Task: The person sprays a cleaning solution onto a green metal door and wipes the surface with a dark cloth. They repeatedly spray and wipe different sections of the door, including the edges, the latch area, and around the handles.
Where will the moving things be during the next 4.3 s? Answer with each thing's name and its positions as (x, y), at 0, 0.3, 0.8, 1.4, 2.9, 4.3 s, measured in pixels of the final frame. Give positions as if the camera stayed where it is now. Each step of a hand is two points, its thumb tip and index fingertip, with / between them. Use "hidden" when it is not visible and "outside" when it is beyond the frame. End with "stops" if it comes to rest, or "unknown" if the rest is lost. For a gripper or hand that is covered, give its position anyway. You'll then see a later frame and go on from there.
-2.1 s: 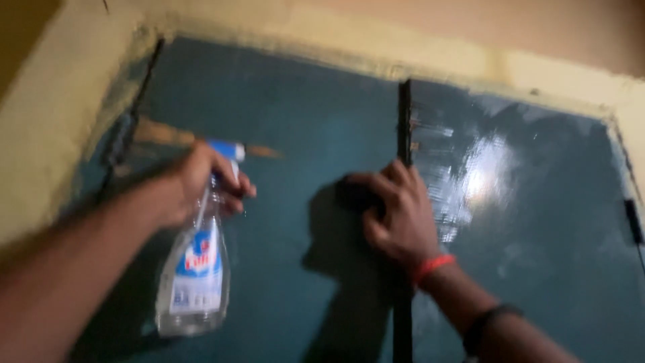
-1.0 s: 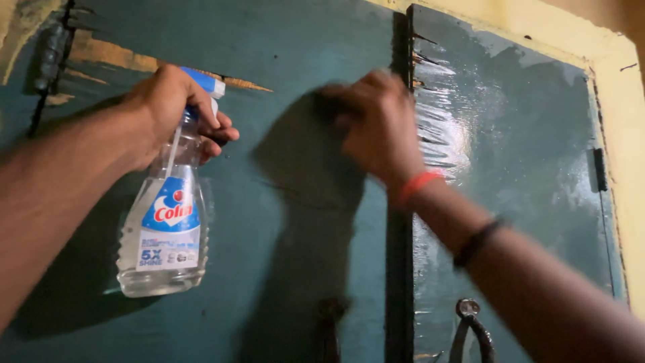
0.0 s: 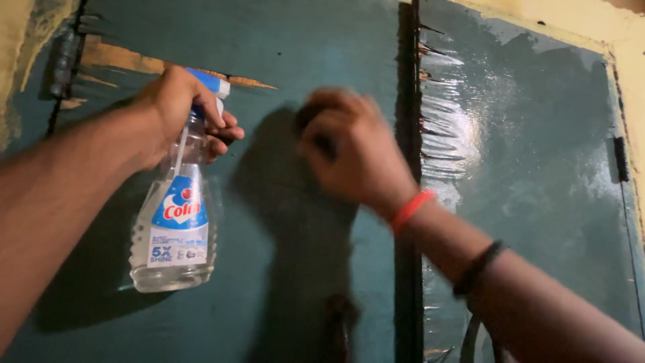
clear spray bottle with blue nozzle: (181, 198) (182, 199) (182, 206) (124, 270) (30, 344) outside
dark cloth: (314, 129) (354, 77) (357, 71) (312, 183) (144, 285) outside
left hand: (215, 115)/(228, 120) (212, 115)/(229, 124) (211, 120)/(227, 126) (170, 168)/(188, 176) (95, 241)/(121, 244) outside
right hand: (312, 153)/(310, 144) (351, 92)/(349, 55) (344, 81)/(348, 51) (310, 203)/(296, 169) (168, 302)/(145, 259) outside

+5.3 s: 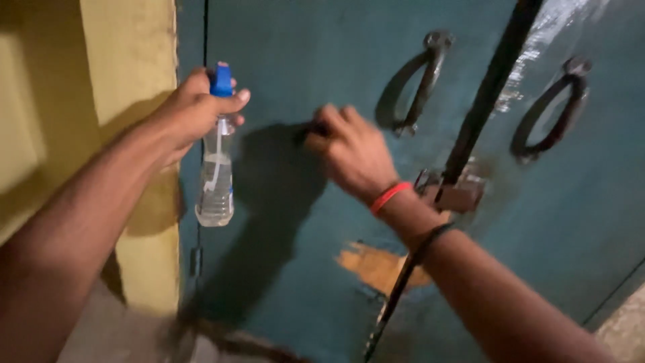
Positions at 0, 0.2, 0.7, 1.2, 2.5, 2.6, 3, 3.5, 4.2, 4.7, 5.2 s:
clear spray bottle with blue nozzle: (217, 156) (237, 74) outside outside outside outside outside outside outside outside outside
dark cloth: (314, 133) outside outside outside outside outside outside outside outside outside outside
left hand: (246, 93)/(231, 87) outside outside outside outside outside outside outside outside outside outside
right hand: (328, 138)/(310, 140) outside (405, 4)/outside outside outside outside outside outside outside outside outside

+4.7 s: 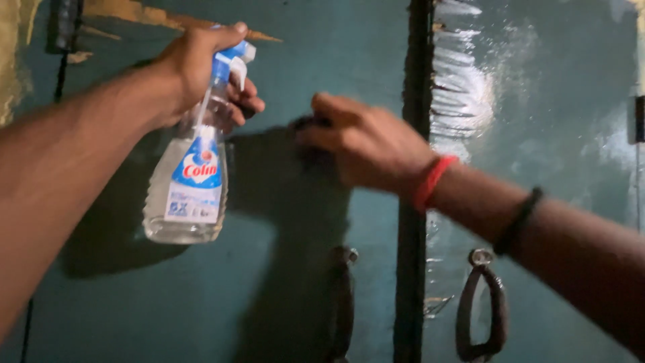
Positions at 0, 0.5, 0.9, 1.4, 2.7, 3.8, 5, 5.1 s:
clear spray bottle with blue nozzle: (199, 154) (194, 152) (190, 150) (216, 204) outside outside outside outside
dark cloth: (312, 143) (339, 136) (332, 146) (456, 269) outside outside outside outside
left hand: (244, 25)/(247, 85) (236, 30)/(245, 88) (237, 37)/(245, 87) (234, 105)/(251, 143) outside outside outside outside
right hand: (338, 134)/(304, 137) (366, 137)/(334, 122) (358, 148)/(320, 132) (427, 267)/(443, 254) outside outside outside outside

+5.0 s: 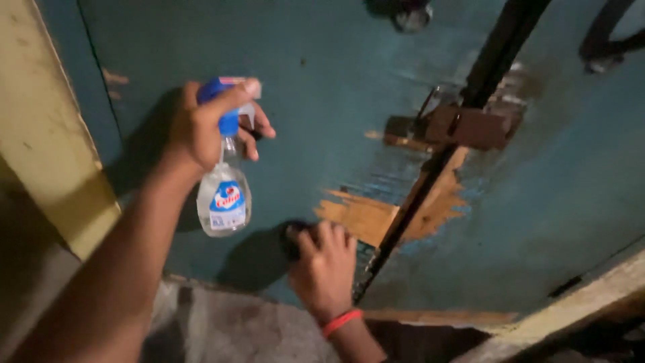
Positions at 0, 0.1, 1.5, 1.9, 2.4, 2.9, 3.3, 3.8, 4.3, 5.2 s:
clear spray bottle with blue nozzle: (226, 173) (226, 170) (222, 175) (221, 177) (193, 202) (170, 235) (186, 232) (187, 158) (181, 157) (188, 163)
dark cloth: (296, 240) (310, 192) (286, 222) (313, 137) (354, 130) (359, 144) (357, 155) (310, 77) (320, 142) (264, 220)
left hand: (248, 75)/(256, 86) (249, 77)/(259, 91) (247, 82)/(260, 96) (248, 86)/(261, 100) (255, 127)/(251, 141) (236, 135)/(209, 187) (232, 175)/(225, 180) (221, 93)/(226, 107) (210, 97)/(223, 110) (211, 94)/(224, 100)
right hand: (298, 255)/(289, 226) (314, 219)/(307, 182) (283, 236)/(277, 212) (313, 166)/(315, 133) (337, 134)/(360, 120) (351, 160)/(366, 128) (343, 166)/(364, 140) (319, 112)/(317, 60) (334, 171)/(322, 129) (270, 223)/(251, 201)

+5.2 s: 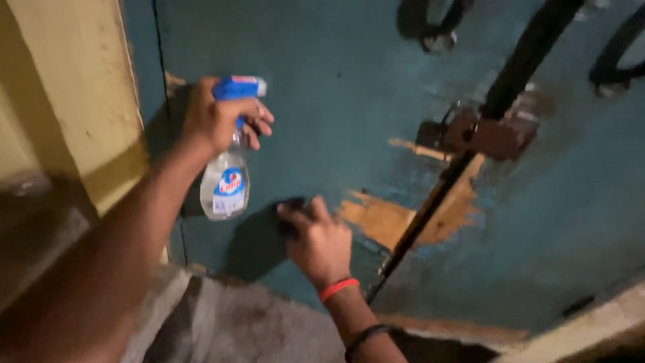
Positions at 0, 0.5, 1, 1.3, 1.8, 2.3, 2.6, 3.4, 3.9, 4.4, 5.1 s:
clear spray bottle with blue nozzle: (228, 161) (228, 167) (246, 124) outside outside outside outside outside outside outside outside
dark cloth: (290, 219) (306, 197) (383, 140) outside outside outside outside outside outside outside hidden
left hand: (254, 101)/(263, 108) (253, 108)/(262, 116) (271, 10)/(268, 27) outside unknown
right hand: (295, 222)/(280, 200) (318, 202)/(316, 196) (400, 175)/(389, 139) outside outside outside outside outside outside outside unknown

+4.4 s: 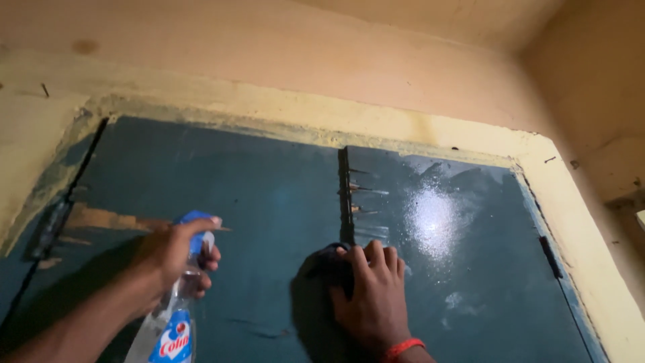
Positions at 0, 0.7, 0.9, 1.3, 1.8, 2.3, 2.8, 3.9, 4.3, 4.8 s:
clear spray bottle with blue nozzle: (176, 315) (166, 329) (160, 310) (161, 324) (153, 333) (153, 335) (157, 319) (111, 351) (102, 343) (100, 351)
dark cloth: (331, 266) (299, 211) (255, 310) (268, 264) (290, 247) (302, 236) (318, 226) (300, 289) (313, 318) (321, 300)
left hand: (216, 223)/(214, 259) (219, 220)/(218, 256) (215, 215)/(214, 250) (213, 220)/(214, 255) (214, 225)/(212, 259) (212, 226)/(211, 259) (211, 222)/(216, 254) (192, 230)/(199, 271) (196, 231)/(196, 274) (188, 249)/(187, 276)
right hand: (338, 288)/(345, 248) (302, 220)/(292, 204) (287, 310)/(253, 295) (278, 268)/(259, 256) (308, 253)/(284, 231) (321, 239)/(296, 214) (320, 231)/(306, 213) (330, 287)/(287, 264) (340, 338)/(310, 303) (316, 311)/(335, 291)

